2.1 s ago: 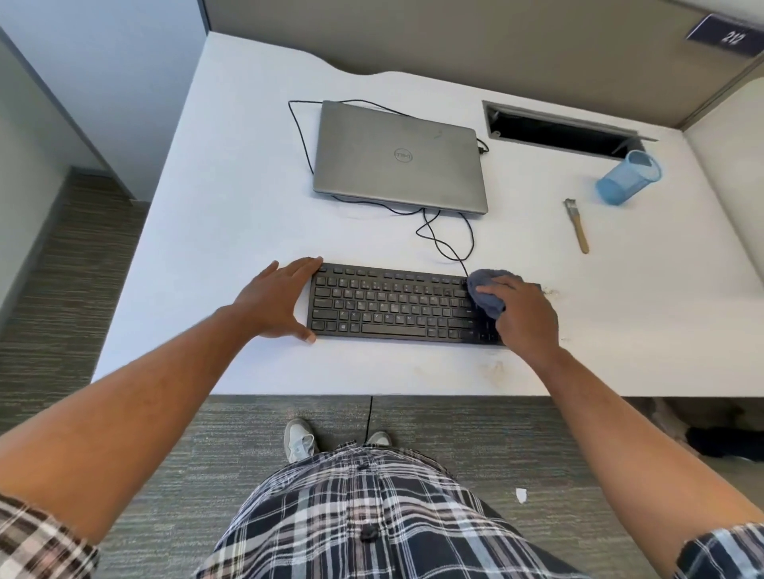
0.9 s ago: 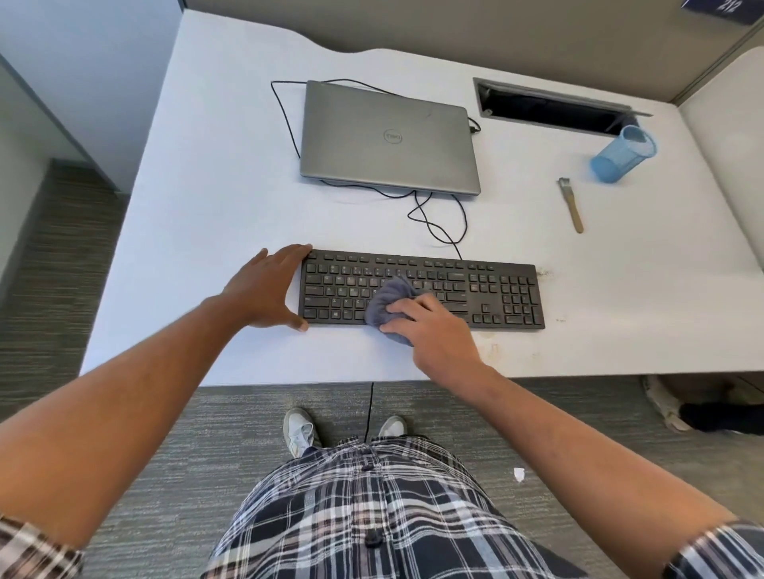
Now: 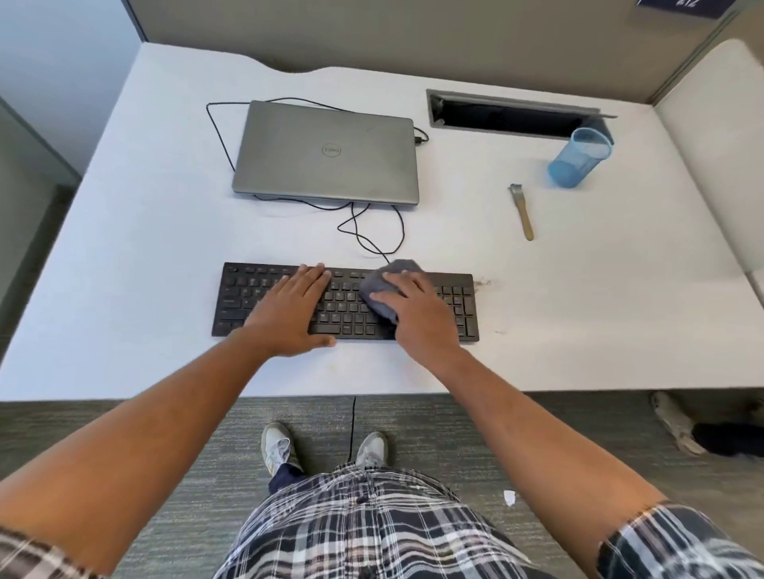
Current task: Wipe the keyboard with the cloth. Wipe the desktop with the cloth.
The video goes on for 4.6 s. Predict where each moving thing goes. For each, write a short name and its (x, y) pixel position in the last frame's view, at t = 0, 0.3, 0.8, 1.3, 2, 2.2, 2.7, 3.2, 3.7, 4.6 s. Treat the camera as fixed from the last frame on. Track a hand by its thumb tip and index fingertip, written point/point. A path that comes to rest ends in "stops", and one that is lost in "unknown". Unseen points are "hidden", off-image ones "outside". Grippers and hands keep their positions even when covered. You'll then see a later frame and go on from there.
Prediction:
dark grey cloth: (392, 289) (452, 288) (446, 337) (429, 301) (385, 277) (400, 283) (498, 297) (559, 317) (565, 312) (548, 316)
left hand: (340, 338)/(326, 264) (340, 337)/(326, 266) (339, 336)/(324, 266) (420, 295)/(405, 270) (325, 251)/(339, 255) (352, 238)/(367, 255) (471, 236)/(460, 236) (566, 258)/(549, 248) (508, 271)/(499, 252) (390, 347)/(389, 264)
right hand: (403, 317)/(377, 292) (461, 316)/(445, 281) (464, 345)/(438, 330) (444, 276)/(433, 276) (435, 267)/(433, 267) (447, 286)/(442, 278) (532, 327)/(533, 317) (571, 359)/(574, 360) (583, 328)/(596, 316) (531, 300)/(548, 271)

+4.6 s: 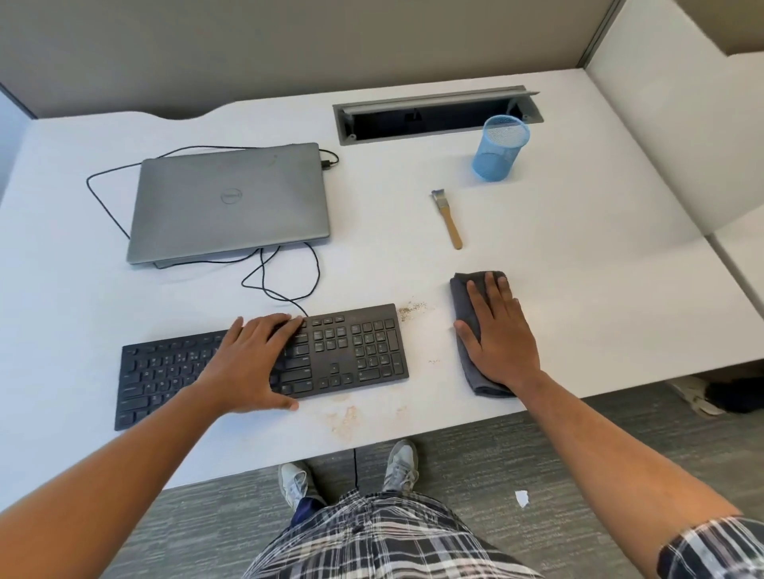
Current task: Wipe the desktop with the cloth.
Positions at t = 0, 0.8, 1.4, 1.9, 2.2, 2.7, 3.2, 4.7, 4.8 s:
black keyboard: (265, 365) (213, 304) (136, 269) (93, 269) (90, 290) (80, 324) (96, 350) (183, 363) (190, 363)
dark grey cloth: (483, 333) (439, 329) (311, 355) (210, 359) (173, 373) (129, 464) (219, 535) (384, 437) (417, 441)
left hand: (304, 408)/(297, 313) (252, 351)/(240, 259) (165, 316)/(160, 222) (111, 317)/(106, 224) (100, 341)/(96, 247) (100, 381)/(86, 278) (125, 416)/(99, 304) (207, 437)/(199, 322) (219, 437)/(209, 324)
right hand: (461, 320)/(477, 283) (414, 318)/(424, 280) (284, 345)/(304, 303) (178, 356)/(199, 310) (146, 373)/(142, 328) (124, 480)/(81, 457) (195, 508)/(170, 515) (378, 428)/(393, 392) (413, 443)/(421, 402)

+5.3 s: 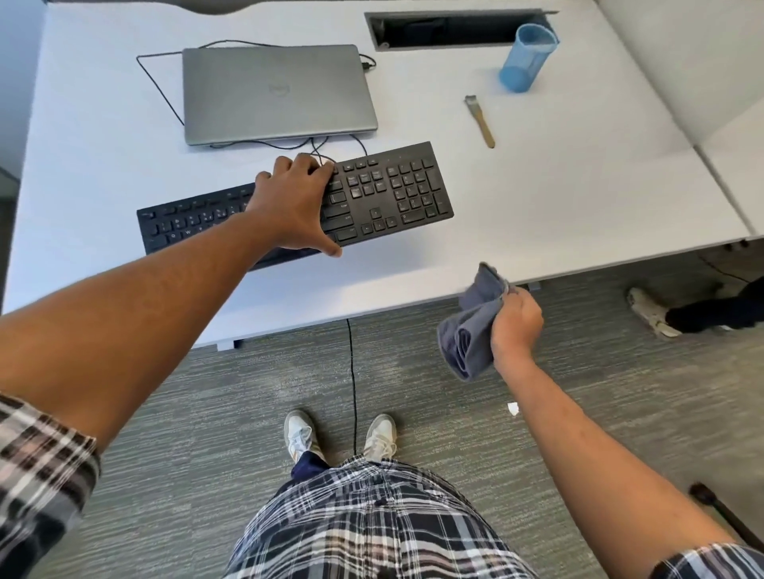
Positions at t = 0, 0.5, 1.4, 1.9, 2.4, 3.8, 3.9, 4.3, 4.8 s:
black keyboard: (298, 211) (293, 192) (230, 148) (164, 159) (174, 197) (373, 245) (372, 245) (370, 252) (370, 252)
dark grey cloth: (473, 325) (457, 253) (436, 240) (239, 269) (187, 430) (566, 267) (590, 268) (594, 245) (553, 189)
left hand: (345, 261)/(330, 167) (340, 239)/(320, 144) (272, 193)/(245, 98) (199, 207)/(174, 109) (204, 246)/(189, 147) (421, 282)/(405, 203) (420, 282)/(404, 203) (480, 259)/(478, 184) (566, 156)/(565, 162)
right hand: (510, 297)/(492, 298) (474, 237)/(471, 236) (404, 234)/(422, 202) (190, 278)/(200, 231) (180, 402)/(129, 415) (569, 275)/(581, 243) (592, 280)/(612, 251) (602, 241)/(620, 223) (538, 189)/(557, 157)

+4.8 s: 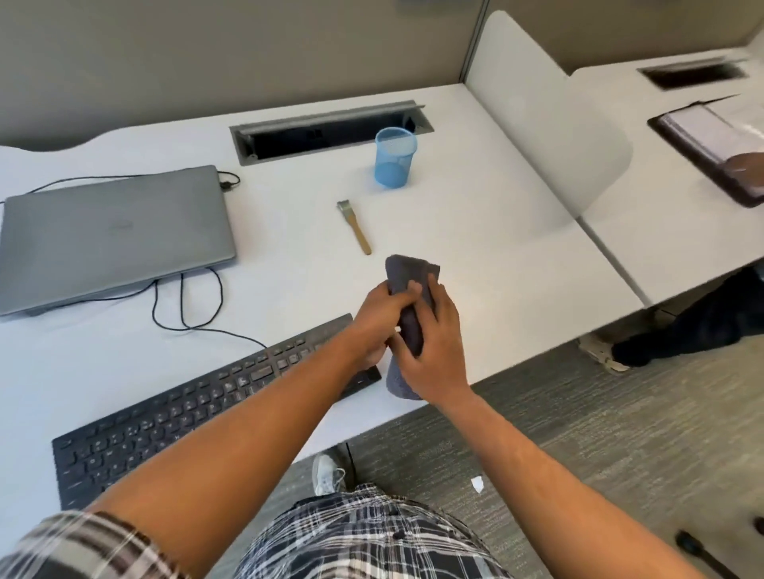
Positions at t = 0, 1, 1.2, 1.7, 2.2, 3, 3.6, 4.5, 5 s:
dark grey cloth: (411, 322) (460, 252) (458, 240) (448, 230) stops
small wooden-handled brush: (355, 227) (355, 227) (355, 227) (355, 227) (355, 227) (356, 227) (355, 215) (404, 102) (393, 139)
left hand: (418, 285)/(423, 286) (456, 257)/(427, 209) (457, 244)/(436, 210) (448, 234)/(427, 200) (418, 232)/(397, 212) (330, 259)/(297, 232) (331, 250)/(297, 232) (331, 256)/(298, 234) (330, 256)/(297, 234)
right hand: (392, 326)/(411, 285) (470, 234)/(463, 206) (466, 223)/(458, 200) (454, 222)/(448, 198) (448, 211)/(447, 194) (353, 215)/(361, 213) (359, 217)/(359, 215) (409, 97)/(410, 96) (394, 132)/(396, 134)

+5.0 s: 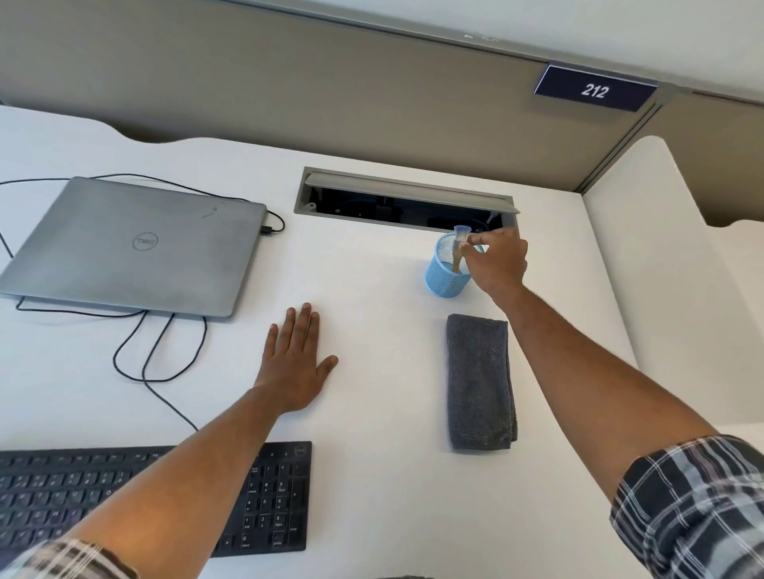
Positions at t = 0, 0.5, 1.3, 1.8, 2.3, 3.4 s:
black keyboard: (119, 503) (119, 503) (119, 503) (119, 503) (123, 501) (58, 464)
left hand: (330, 353)/(308, 312) (330, 353)/(309, 313) (223, 395)/(211, 344) (133, 483)/(106, 407) outside/(39, 439) outside
right hand: (462, 243)/(464, 245) (471, 258)/(469, 252) (314, 392)/(333, 354) (221, 479)/(267, 412) (189, 578)/(253, 447) (112, 538)/(197, 420)

